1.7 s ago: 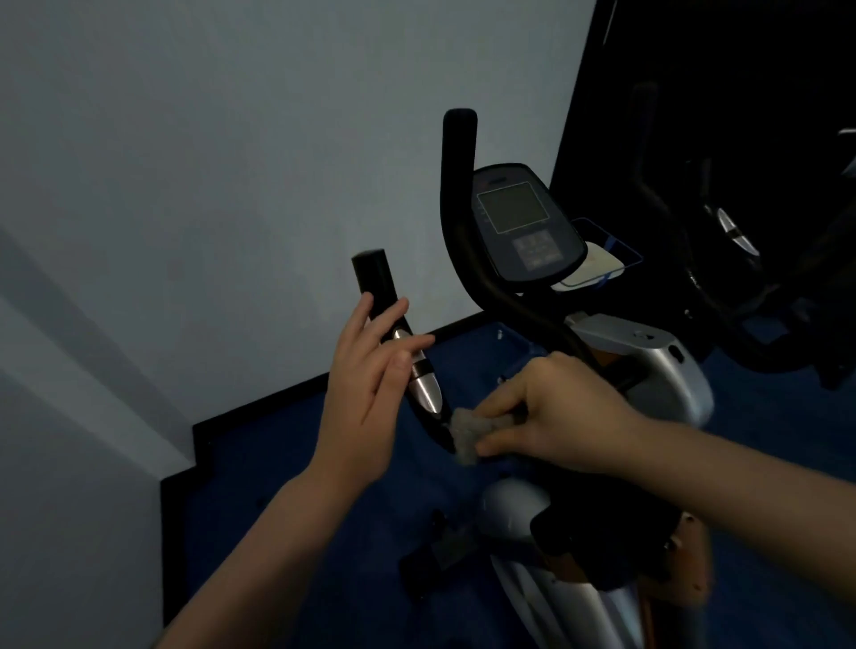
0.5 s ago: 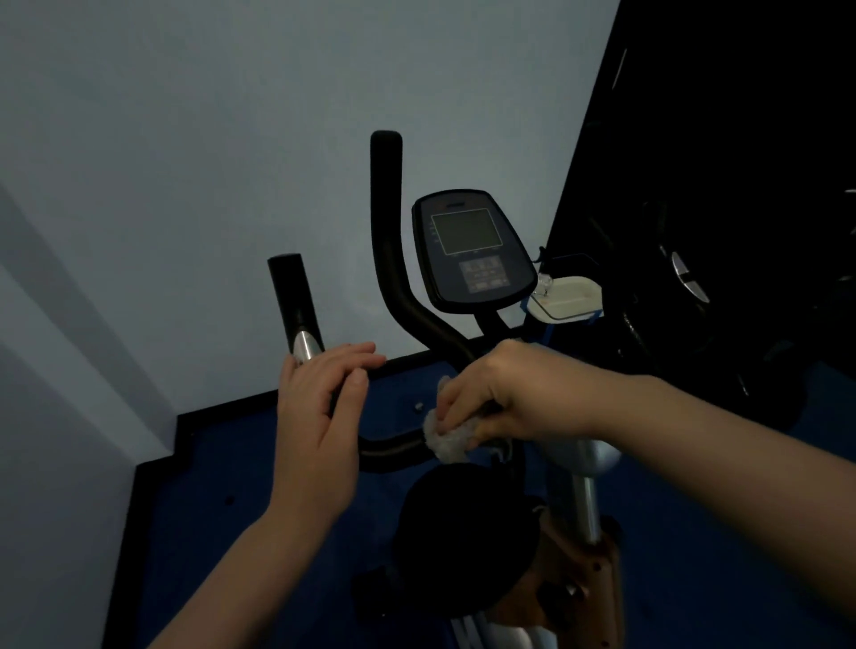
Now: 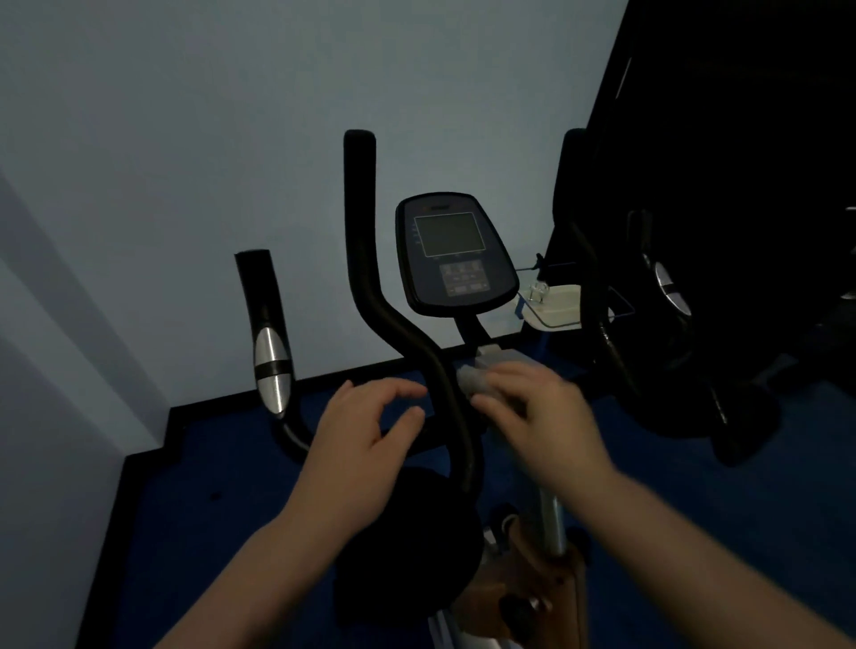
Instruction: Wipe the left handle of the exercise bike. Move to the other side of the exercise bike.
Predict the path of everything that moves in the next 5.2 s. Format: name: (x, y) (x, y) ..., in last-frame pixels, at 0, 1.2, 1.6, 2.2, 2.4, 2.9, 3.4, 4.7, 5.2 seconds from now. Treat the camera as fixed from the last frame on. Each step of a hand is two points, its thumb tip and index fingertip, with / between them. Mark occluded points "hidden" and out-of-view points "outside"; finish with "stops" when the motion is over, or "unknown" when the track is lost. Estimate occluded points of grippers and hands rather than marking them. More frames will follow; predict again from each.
small gray cleaning cloth: (473, 381) (469, 433) (436, 375) (400, 341) (344, 260) (417, 345) (498, 520) hidden hidden
left hand: (419, 398)/(435, 384) (417, 413)/(429, 403) (414, 415)/(429, 402) (373, 386)/(386, 366) (366, 373)/(380, 356) (383, 421)/(402, 410) (335, 531)/(360, 493) unknown
right hand: (478, 396)/(473, 379) (471, 425)/(471, 406) (441, 377)/(439, 360) (407, 351)/(403, 332) (346, 263)/(347, 246) (417, 355)/(417, 329) (485, 508)/(476, 491) unknown

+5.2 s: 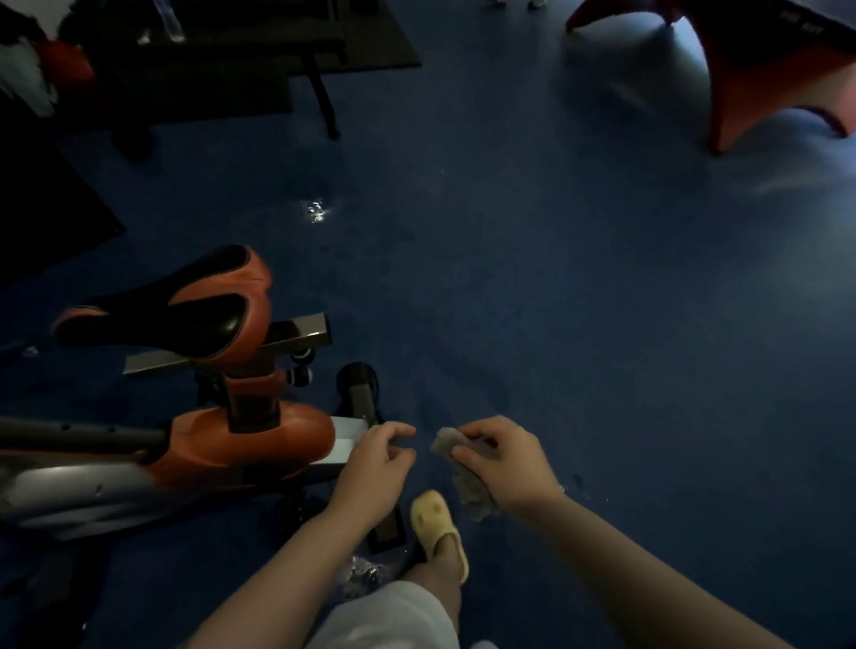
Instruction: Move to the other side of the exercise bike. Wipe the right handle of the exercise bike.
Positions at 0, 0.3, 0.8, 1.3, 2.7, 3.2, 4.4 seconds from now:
small gray cleaning cloth: (464, 468) (473, 351) (451, 245) (386, 192) (48, 120) outside outside
left hand: (410, 448)/(417, 430) (427, 355)/(430, 342) (405, 278)/(405, 269) (346, 237)/(344, 231) (37, 150)/(19, 146) outside outside
right hand: (454, 445)/(457, 436) (465, 342)/(466, 336) (447, 242)/(444, 236) (374, 186)/(368, 187) (38, 119)/(17, 114) outside outside

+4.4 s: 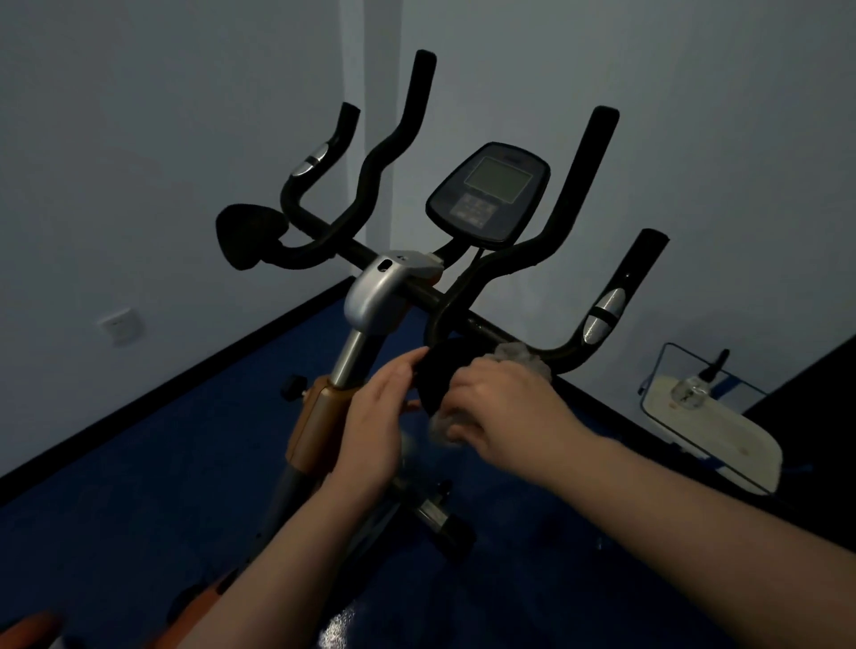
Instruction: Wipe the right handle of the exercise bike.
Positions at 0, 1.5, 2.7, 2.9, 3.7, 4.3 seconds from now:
small gray cleaning cloth: (508, 361) (487, 337) (452, 386) (463, 415) (509, 342) (494, 328)
left hand: (400, 365)/(428, 347) (441, 340)/(446, 329) (423, 350)/(435, 340) (432, 345)/(442, 334) (465, 333)/(455, 339) (492, 326)/(491, 319)
right hand: (445, 427)/(442, 412) (502, 331)/(496, 344) (457, 395)/(456, 378) (462, 422)/(458, 409) (507, 342)/(492, 325) (499, 323)/(488, 324)

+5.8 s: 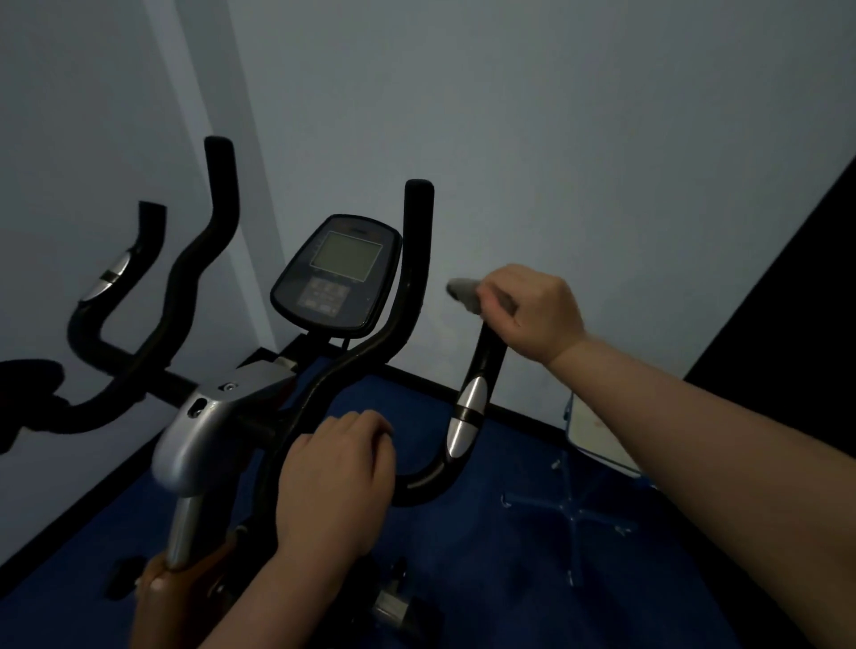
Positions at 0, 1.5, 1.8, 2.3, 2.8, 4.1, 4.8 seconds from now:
small gray cleaning cloth: (468, 293) (365, 464) (362, 466) (342, 460) (447, 428) (464, 375) (466, 381)
left hand: (384, 435)/(392, 436) (271, 489)/(276, 479) (255, 501)/(270, 490) (251, 497)/(268, 488) (349, 446)/(347, 463) stops
right hand: (482, 281)/(484, 293) (370, 485)/(387, 466) (358, 486)/(364, 463) (340, 475)/(349, 453) (438, 393)/(450, 409) (458, 348)/(479, 343) (456, 414)/(439, 397)

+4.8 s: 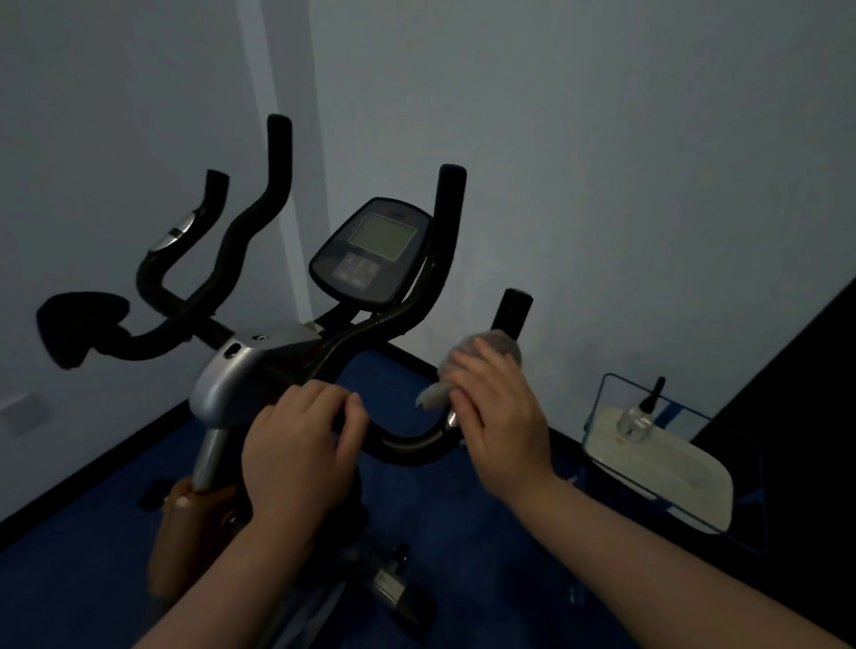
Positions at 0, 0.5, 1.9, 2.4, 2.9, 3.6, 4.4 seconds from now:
small gray cleaning cloth: (468, 359) (439, 393) (285, 408) (293, 390) (341, 348) (374, 320) (386, 318)
left hand: (350, 396)/(346, 417) (316, 395)/(323, 408) (247, 448)/(255, 449) (250, 441)/(262, 432) (268, 409)/(275, 397) (311, 339)/(324, 334) (317, 339)/(328, 329)
right hand: (454, 388)/(441, 371) (361, 436)/(371, 423) (287, 390)/(279, 390) (294, 382)/(288, 381) (352, 338)/(341, 334) (371, 317)/(369, 309) (387, 316)/(386, 300)

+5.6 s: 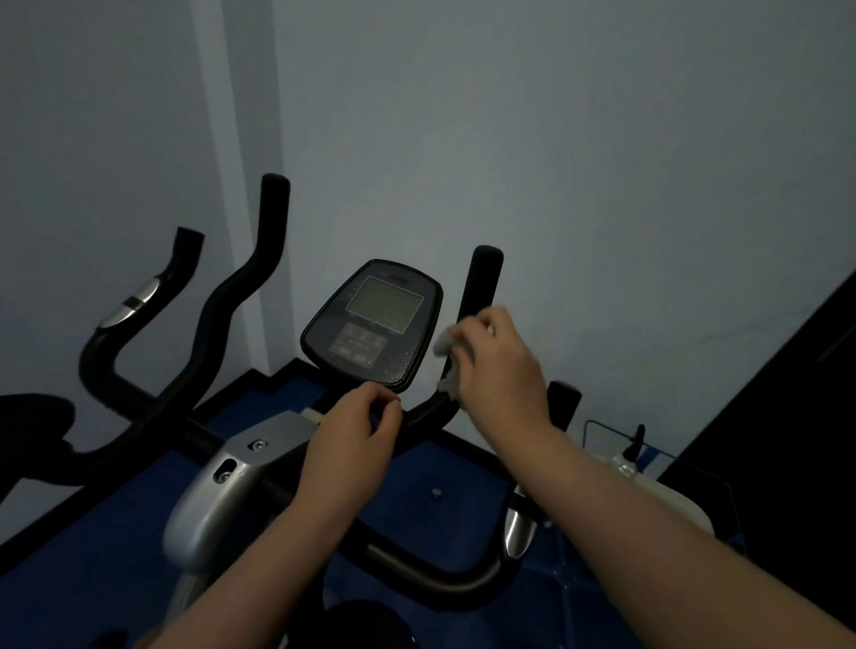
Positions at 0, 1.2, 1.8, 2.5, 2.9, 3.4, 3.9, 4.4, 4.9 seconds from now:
small gray cleaning cloth: (449, 355) (474, 309) (454, 366) (313, 496) (294, 545) (264, 504) (270, 516) (268, 505) (382, 569)
left hand: (397, 398)/(405, 402) (397, 401)/(404, 419) (383, 431)/(394, 411) (272, 548)/(279, 534) (261, 558)/(265, 549) (262, 577)/(279, 574) (269, 579)/(285, 572) (270, 582)/(287, 580) (273, 601)/(295, 587)
right hand: (461, 336)/(454, 339) (485, 284)/(485, 267) (449, 332)/(450, 336) (316, 511)/(302, 494) (296, 552)/(278, 543) (256, 501)/(243, 491) (268, 512)/(260, 500) (259, 503)/(249, 493) (386, 576)/(373, 557)

